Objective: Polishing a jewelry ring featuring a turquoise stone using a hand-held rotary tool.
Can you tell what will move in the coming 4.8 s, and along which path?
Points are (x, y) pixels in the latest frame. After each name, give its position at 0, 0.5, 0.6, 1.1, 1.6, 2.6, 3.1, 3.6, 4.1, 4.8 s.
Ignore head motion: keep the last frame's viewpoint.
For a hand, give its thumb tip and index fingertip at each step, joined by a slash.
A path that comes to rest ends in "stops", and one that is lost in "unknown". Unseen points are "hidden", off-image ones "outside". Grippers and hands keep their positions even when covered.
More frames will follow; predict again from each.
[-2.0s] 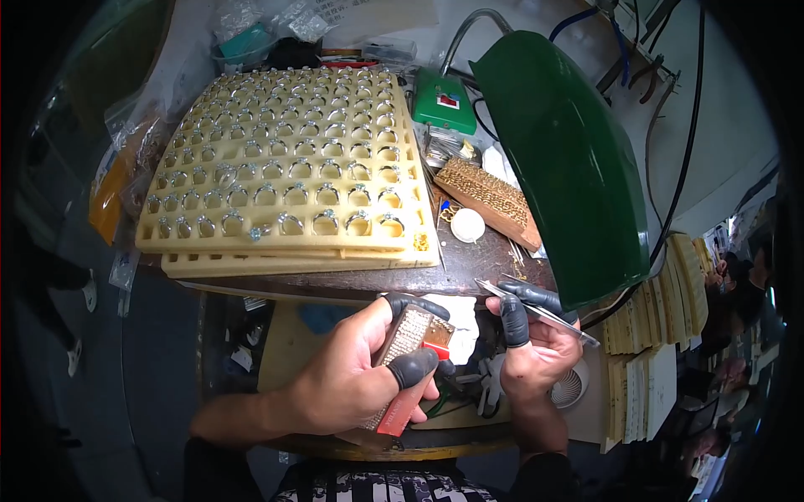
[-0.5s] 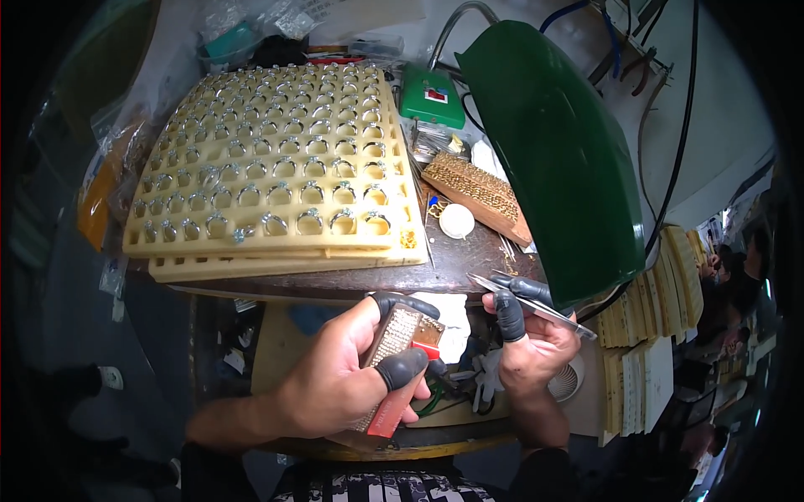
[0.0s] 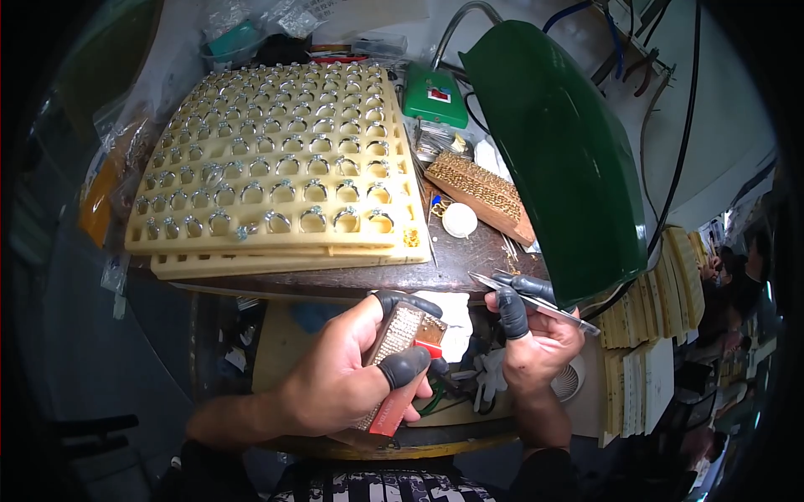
metal tweezers: (535, 304) (535, 302) (534, 302) (528, 311) (528, 314) (472, 304) (525, 319) (519, 332) (524, 325) (500, 366)
right hand: (495, 305)/(509, 289) (495, 303)/(508, 288) (496, 302)/(507, 288) (492, 309)/(507, 291) (493, 308)/(507, 291) (487, 352)/(484, 334) (493, 317)/(503, 300) (486, 325)/(491, 309) (487, 329)/(492, 313) (448, 372)/(472, 344)

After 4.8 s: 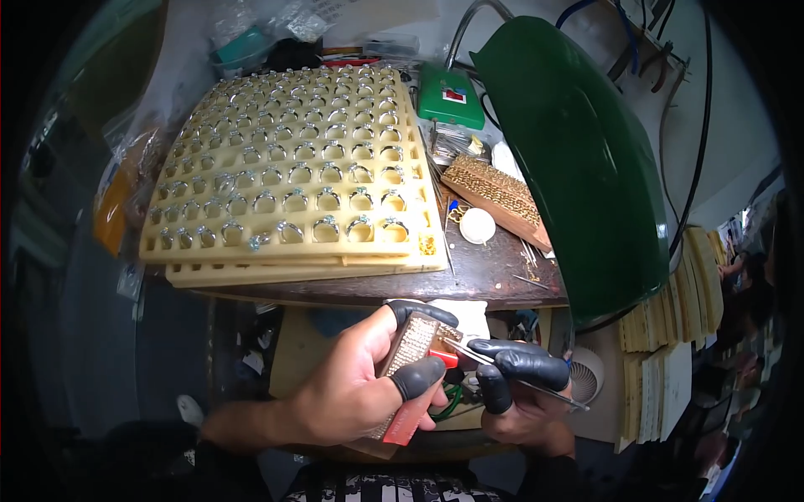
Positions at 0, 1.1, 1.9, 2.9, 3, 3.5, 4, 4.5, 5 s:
studded wooden block with red strip: (412, 374) (413, 375) (406, 362) (396, 362) (399, 365) (405, 363) (375, 388) (376, 387) (366, 370)
metal tweezers: (516, 375) (517, 374) (523, 406) (481, 416) stops
rotary tool with blue polishing wheel: hidden hidden (574, 360) (578, 329) (579, 329) (586, 399) (562, 462) (594, 397) (597, 390)
left hand: (435, 369)/(436, 335) (438, 362)/(436, 350) (434, 339)/(433, 329) (429, 339)/(427, 335) (432, 342)/(427, 337) (440, 348)/(431, 342) (440, 387)/(413, 381) (439, 394)/(403, 390) (431, 387)/(396, 382)
right hand: (465, 380)/(489, 353) (470, 379)/(488, 355) (505, 396)/(513, 388) (582, 342)/(589, 335) (579, 336)/(581, 333) (582, 399)/(583, 390) (543, 477)/(542, 470) (519, 416)/(555, 384) (473, 415)/(503, 375)

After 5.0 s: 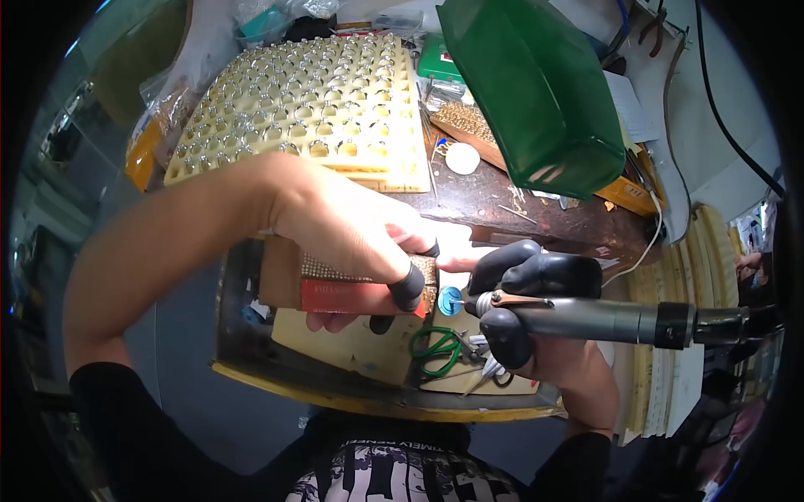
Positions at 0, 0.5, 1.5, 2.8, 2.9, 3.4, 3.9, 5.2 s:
rotary tool with blue polishing wheel: (584, 318) (583, 312) (580, 305) stops
left hand: (408, 300)/(378, 300) (408, 292)/(387, 296) (418, 303)/(383, 302) (429, 299)/(399, 292) (428, 299)/(396, 292) (424, 293)/(389, 290) (423, 295)/(395, 292) (422, 293)/(396, 290)
right hand: (449, 335)/(479, 290) (503, 315)/(481, 289) (459, 320)/(465, 278) (464, 318)/(466, 280) (464, 318)/(465, 280) (460, 318)/(463, 283) stops

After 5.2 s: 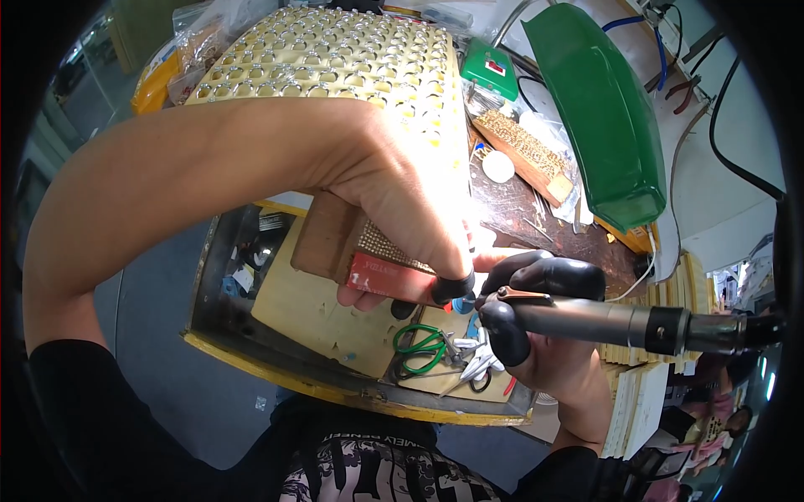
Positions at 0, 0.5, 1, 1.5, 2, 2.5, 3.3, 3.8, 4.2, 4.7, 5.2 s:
left hand: (448, 290)/(415, 283) (445, 291)/(419, 284) (445, 291)/(419, 287) (442, 291)/(413, 289) (443, 292)/(416, 289) (438, 285)/(412, 286) (438, 281)/(418, 289) (438, 280)/(414, 291) (435, 283)/(409, 292) (437, 284)/(413, 290) (437, 288)/(405, 296)
right hand: (480, 318)/(488, 286) (478, 314)/(485, 290) (471, 320)/(482, 290) (472, 318)/(481, 293) (474, 317)/(483, 287) (482, 305)/(493, 284) (473, 317)/(479, 284) (472, 315)/(477, 284) (471, 316)/(473, 291) stops

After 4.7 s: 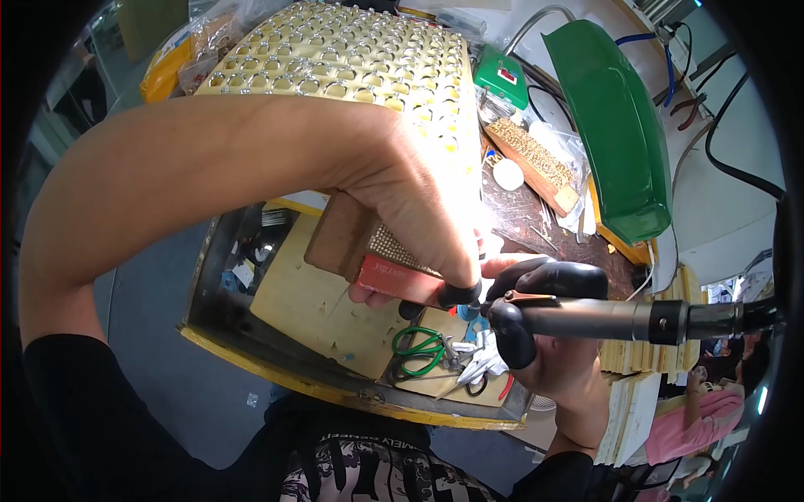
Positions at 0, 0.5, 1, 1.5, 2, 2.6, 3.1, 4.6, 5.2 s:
studded wooden block with red strip: (386, 255) (386, 253) (385, 253) (385, 255) (385, 252) (377, 251) (381, 251) (410, 320) (414, 324)
rotary tool with blue polishing wheel: (589, 318) (588, 317) (589, 317) (589, 316) (599, 312) (594, 312) (596, 311) (575, 320) (572, 322)
left hand: (449, 289)/(424, 294) (450, 293)/(416, 299) (452, 294)/(419, 297) (452, 292)/(420, 298) (452, 298)/(415, 296) (453, 304)/(416, 289) (453, 298)/(417, 288) (422, 348)/(423, 289) (432, 337)/(426, 284)
right hand: (478, 327)/(489, 300) (476, 328)/(485, 299) (481, 331)/(488, 297) (482, 332)/(492, 299) (498, 317)/(516, 290) (498, 307)/(519, 282) (495, 307)/(516, 282) (506, 312)/(508, 293) (506, 317)/(516, 291)

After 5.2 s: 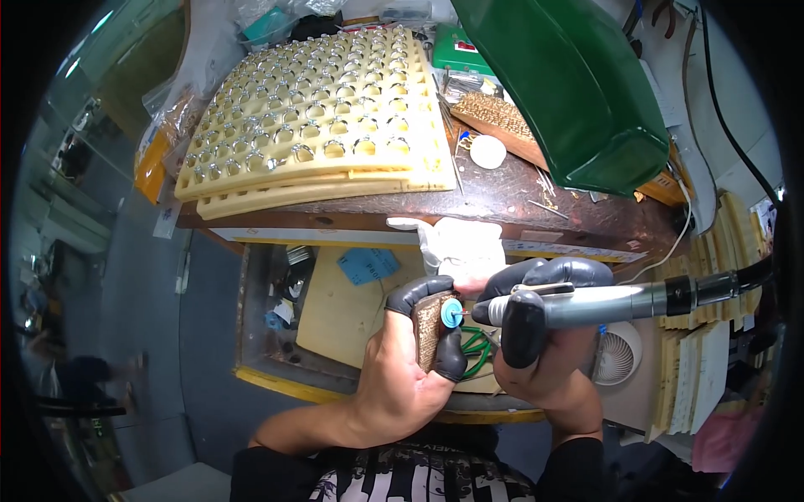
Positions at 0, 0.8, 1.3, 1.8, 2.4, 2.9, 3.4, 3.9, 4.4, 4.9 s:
right hand: (503, 313)/(514, 280) (475, 313)/(471, 285) (474, 319)/(472, 286) (469, 314)/(473, 291) (489, 293)/(483, 289) (496, 291)/(482, 288) (488, 292)/(474, 289) stops

